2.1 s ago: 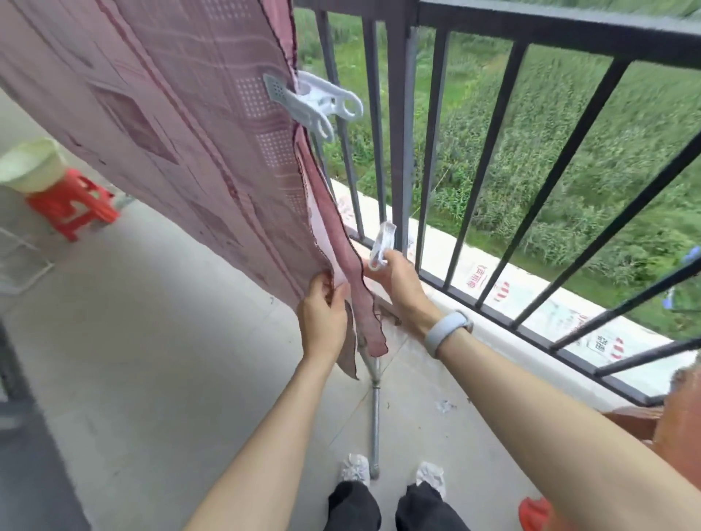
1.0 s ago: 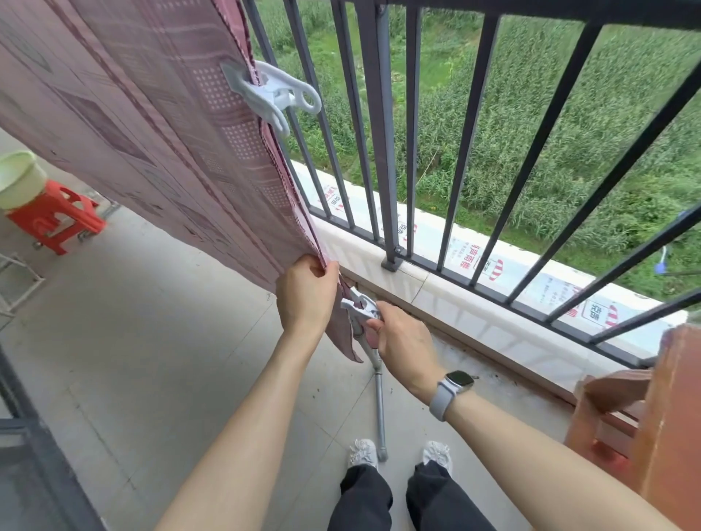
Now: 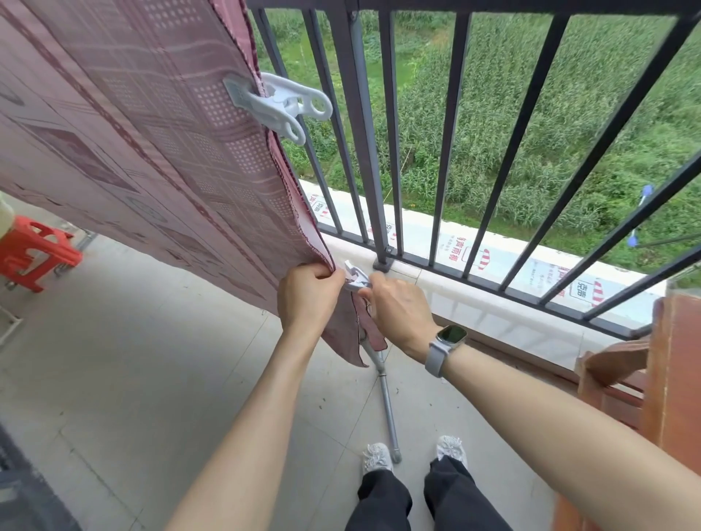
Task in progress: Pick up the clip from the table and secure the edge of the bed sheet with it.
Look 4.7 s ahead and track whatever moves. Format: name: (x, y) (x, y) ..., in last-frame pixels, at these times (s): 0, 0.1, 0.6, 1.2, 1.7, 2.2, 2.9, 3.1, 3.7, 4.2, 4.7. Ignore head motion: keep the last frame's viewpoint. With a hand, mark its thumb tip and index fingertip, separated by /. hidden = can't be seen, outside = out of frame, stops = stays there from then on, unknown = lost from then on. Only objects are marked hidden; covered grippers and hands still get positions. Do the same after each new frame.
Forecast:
white plastic clip: (356, 278) (358, 281) (401, 318) (401, 318) (401, 318) (401, 318) hidden hidden hidden hidden hidden
white plastic clip: hidden hidden hidden outside outside (548, 469) outside outside outside outside outside
pink patterned bed sheet: (159, 148) (156, 146) (178, 88) stops
left hand: (338, 269)/(326, 295) (338, 268)/(327, 293) (390, 357)/(391, 337) outside/(652, 510) outside (453, 451)/(452, 416) outside outside outside outside outside
right hand: (360, 282)/(372, 283) (361, 283)/(371, 279) (438, 347)/(451, 317) outside outside (541, 484)/(546, 473) outside outside outside outside outside

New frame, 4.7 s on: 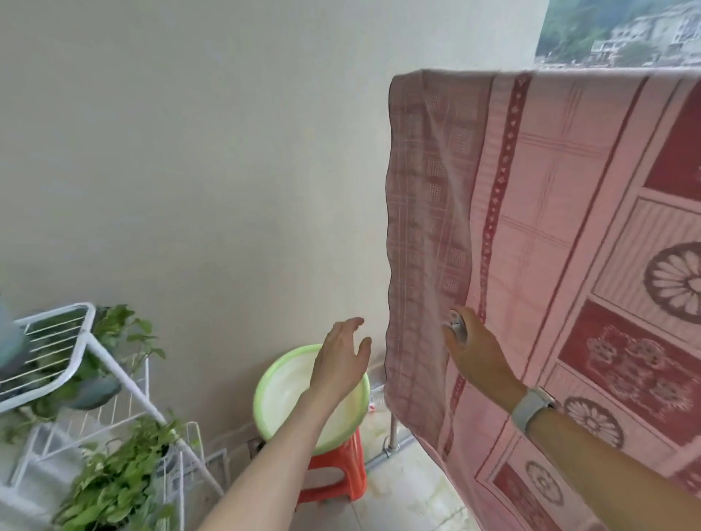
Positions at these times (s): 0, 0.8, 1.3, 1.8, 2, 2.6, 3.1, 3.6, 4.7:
white plastic clip: (458, 326) (386, 260) (395, 218) (413, 206) (399, 213) (384, 219) (383, 178) (380, 119) (381, 139)
pink patterned bed sheet: (564, 279) (504, 244) (462, 228) (460, 222) (465, 222) (457, 218) (446, 216) (437, 212) (442, 204)
left hand: (366, 336)/(361, 317) (377, 252)/(372, 263) (392, 220)/(390, 226) (403, 183)/(414, 182) (417, 182)/(431, 193) (403, 178)/(409, 183) (402, 183)/(402, 183) (402, 163)/(408, 163) (390, 166)/(392, 162)
right hand: (441, 324)/(446, 307) (381, 265)/(393, 259) (389, 221)/(402, 208) (412, 202)/(416, 204) (406, 212)/(402, 210) (380, 218)/(397, 203) (374, 185)/(388, 176) (371, 126)/(387, 110) (374, 145)/(381, 125)

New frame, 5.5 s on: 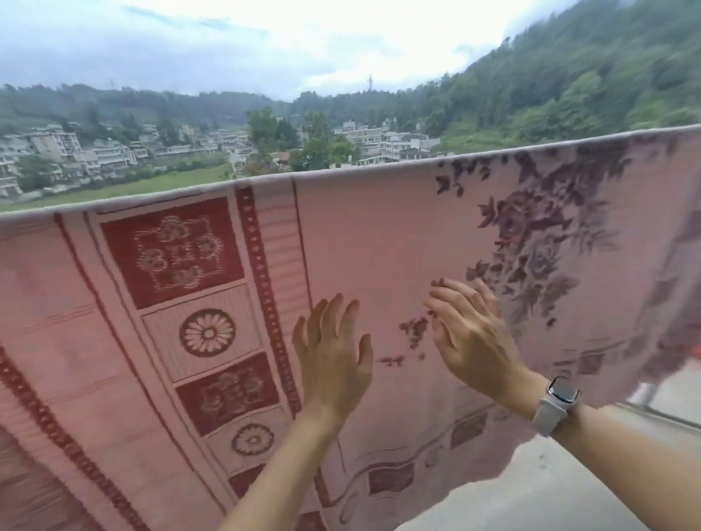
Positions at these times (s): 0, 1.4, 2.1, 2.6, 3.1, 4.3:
left hand: (367, 335)/(355, 305) outside outside outside outside outside
right hand: (437, 320)/(426, 302) outside outside outside outside outside

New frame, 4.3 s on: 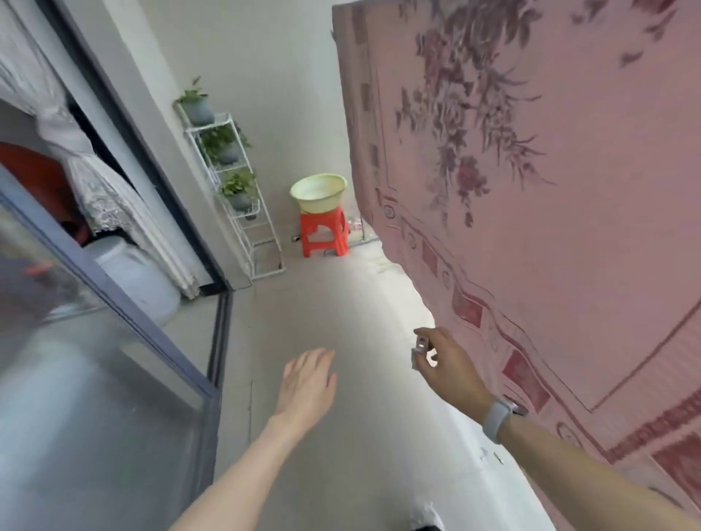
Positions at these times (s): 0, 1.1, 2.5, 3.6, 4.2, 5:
white plastic clip: (421, 350) (331, 139) (345, 101) (341, 104) (336, 85) (340, 94)
pink patterned bed sheet: (542, 208) (542, 208) (358, 80) stops
left hand: (332, 368)/(331, 343) (292, 145)/(291, 141) (338, 107)/(343, 107) stops
right hand: (416, 349)/(413, 332) (323, 136)/(325, 131) (345, 100)/(341, 99) (336, 102)/(343, 96) (329, 83)/(337, 83) (337, 91)/(340, 92)

